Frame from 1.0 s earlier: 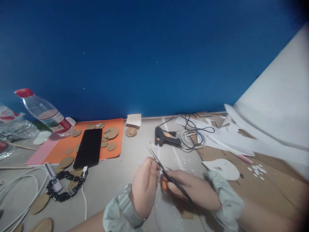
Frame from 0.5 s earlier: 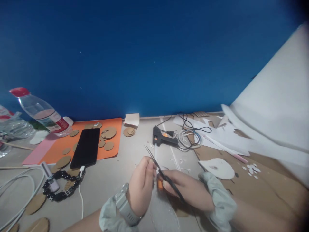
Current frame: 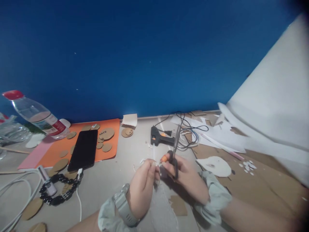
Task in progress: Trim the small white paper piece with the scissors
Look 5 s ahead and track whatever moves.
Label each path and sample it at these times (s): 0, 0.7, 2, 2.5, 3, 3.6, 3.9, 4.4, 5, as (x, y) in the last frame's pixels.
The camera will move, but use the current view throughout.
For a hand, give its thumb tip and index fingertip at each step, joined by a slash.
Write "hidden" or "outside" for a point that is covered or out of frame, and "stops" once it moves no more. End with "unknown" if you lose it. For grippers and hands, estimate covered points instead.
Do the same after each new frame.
black and orange scissors: (173, 155) (162, 175) (174, 159) (174, 157) (173, 158) (163, 169) (161, 174) (161, 174) (173, 159)
left hand: (153, 163)/(157, 177) (148, 161)/(153, 173) (157, 168)/(160, 180) (156, 164)/(159, 179) (160, 170)/(162, 176) (151, 161)/(154, 170) (151, 162)/(154, 172) (151, 161)/(154, 172) (161, 172)/(163, 180)
right hand: (162, 161)/(163, 163) (167, 183)/(161, 196) (160, 165)/(163, 165) (159, 165)/(164, 167) (160, 163)/(164, 165) (159, 175)/(162, 184) (157, 185)/(161, 189) (157, 184)/(161, 189) (160, 167)/(165, 167)

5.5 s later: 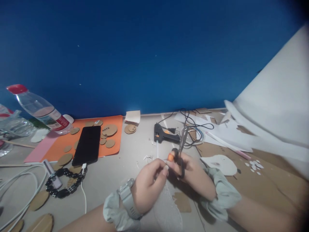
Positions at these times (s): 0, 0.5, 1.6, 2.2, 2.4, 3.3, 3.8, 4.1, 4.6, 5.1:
black and orange scissors: (179, 155) (168, 171) (169, 169) (172, 156) (178, 153) (178, 155) (178, 154) (177, 155) (167, 171) (167, 170)
small white paper piece: (167, 166) (160, 164) (160, 162) (161, 163) (164, 161) (165, 163) (165, 164) (165, 164) (157, 158) (156, 158)
left hand: (166, 169)/(170, 176) (153, 159)/(158, 171) (156, 160)/(161, 167) (158, 160)/(161, 169) (163, 164)/(165, 171) (165, 167)/(169, 170) (163, 166)/(168, 171) (162, 165)/(165, 172) (153, 158)/(158, 161) (153, 157)/(158, 161)
right hand: (165, 162)/(171, 164) (172, 180)/(172, 190) (168, 178)/(176, 185) (164, 163)/(169, 169) (165, 161)/(167, 160) (165, 163)/(169, 165) (164, 164)/(169, 164) (166, 162)/(170, 166) (165, 179)/(170, 187) (164, 178)/(170, 186)

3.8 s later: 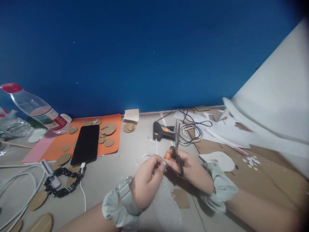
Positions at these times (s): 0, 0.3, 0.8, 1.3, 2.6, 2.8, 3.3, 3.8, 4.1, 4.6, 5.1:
black and orange scissors: (176, 151) (176, 152) (166, 168) (166, 167) (166, 166) (167, 167) (166, 160) (165, 166) (165, 165) (175, 150) (174, 151)
small white paper piece: (164, 162) (164, 162) (156, 156) (154, 156) (157, 157) (157, 158) (156, 155) (156, 157) (156, 157) (163, 159) (164, 161)
left hand: (162, 164)/(167, 169) (161, 162)/(164, 169) (152, 156)/(157, 159) (152, 155)/(156, 158) (152, 154)/(156, 159) (152, 155)/(156, 160) (153, 154)/(156, 159) (152, 154)/(157, 159) (151, 154)/(156, 161) (162, 162)/(166, 165) (163, 164)/(167, 167)
right hand: (163, 161)/(168, 162) (165, 160)/(168, 164) (163, 176)/(169, 184) (163, 176)/(169, 183) (163, 173)/(168, 180) (163, 173)/(169, 180) (164, 163)/(169, 174) (161, 174)/(169, 179) (160, 172)/(168, 178) (164, 159)/(167, 158) (163, 162)/(167, 159)

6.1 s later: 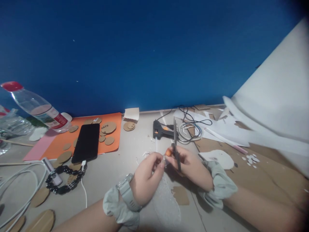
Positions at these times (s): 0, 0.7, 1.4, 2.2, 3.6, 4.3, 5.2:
black and orange scissors: (174, 148) (173, 152) (166, 167) (167, 167) (175, 149) (166, 168) (166, 167)
small white paper piece: (164, 158) (164, 160) (156, 158) (157, 158) (165, 158) (157, 157) (157, 156)
left hand: (163, 162)/(166, 165) (162, 162)/(165, 167) (153, 155)/(157, 163) (154, 154)/(158, 161) (164, 163)/(168, 170) (154, 155)/(156, 165) (154, 155)/(155, 166)
right hand: (164, 160)/(168, 157) (162, 162)/(167, 162) (170, 176)/(170, 183) (164, 176)/(172, 181) (163, 159)/(168, 159) (170, 176)/(170, 185) (166, 175)/(169, 183)

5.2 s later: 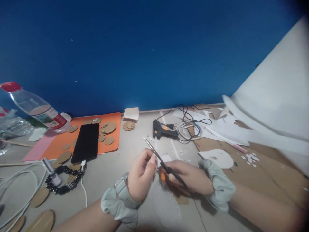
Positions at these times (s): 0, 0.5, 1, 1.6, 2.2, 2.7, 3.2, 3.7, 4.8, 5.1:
black and orange scissors: (165, 167) (165, 167) (174, 150) (174, 149) (173, 150) (172, 152) (164, 165) (163, 166) (166, 155) (164, 166)
small white paper piece: (156, 156) (156, 156) (160, 159) (164, 161) (163, 159) (162, 159) (153, 155) (157, 157) stops
left hand: (154, 154)/(154, 165) (152, 153)/(154, 165) (159, 158)/(160, 169) (163, 162)/(164, 171) (161, 161)/(163, 168) (159, 159)/(161, 166) (148, 151)/(152, 156) (152, 153)/(155, 158) (153, 153)/(157, 158) (153, 154)/(158, 156)
right hand: (166, 175)/(168, 183) (164, 174)/(167, 181) (163, 157)/(166, 162) (163, 159)/(167, 159) (162, 160)/(167, 159) (161, 160)/(166, 162) (161, 170)/(161, 179) (160, 172)/(161, 180) (164, 159)/(168, 170) (164, 173)/(168, 181)

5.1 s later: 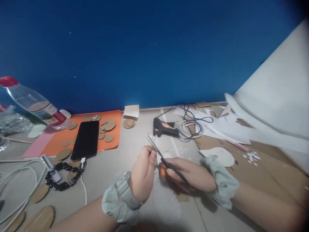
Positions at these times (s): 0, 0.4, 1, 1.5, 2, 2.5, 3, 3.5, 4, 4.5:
black and orange scissors: (165, 163) (167, 162) (170, 157) (172, 161) (172, 160) (172, 158) (171, 158) (171, 158) (181, 143) (175, 147)
small white paper piece: (158, 155) (159, 156) (161, 159) (163, 161) (163, 162) (163, 162) (163, 161) (163, 161) (160, 157) (165, 156)
left hand: (153, 152)/(159, 153) (154, 152)/(160, 150) (155, 156)/(161, 156) (154, 163)/(162, 164) (155, 160)/(161, 161) (154, 159)/(161, 160) (155, 158)/(161, 160) (155, 158)/(160, 158) (155, 154)/(159, 158) (161, 159)/(165, 161)
right hand: (164, 170)/(168, 178) (163, 169)/(173, 174) (171, 172)/(181, 166) (177, 180)/(186, 167) (177, 177)/(185, 166) (178, 176)/(188, 167) (181, 170)/(186, 166) (181, 169)/(187, 166) (174, 150)/(177, 153) (167, 156)/(168, 155)

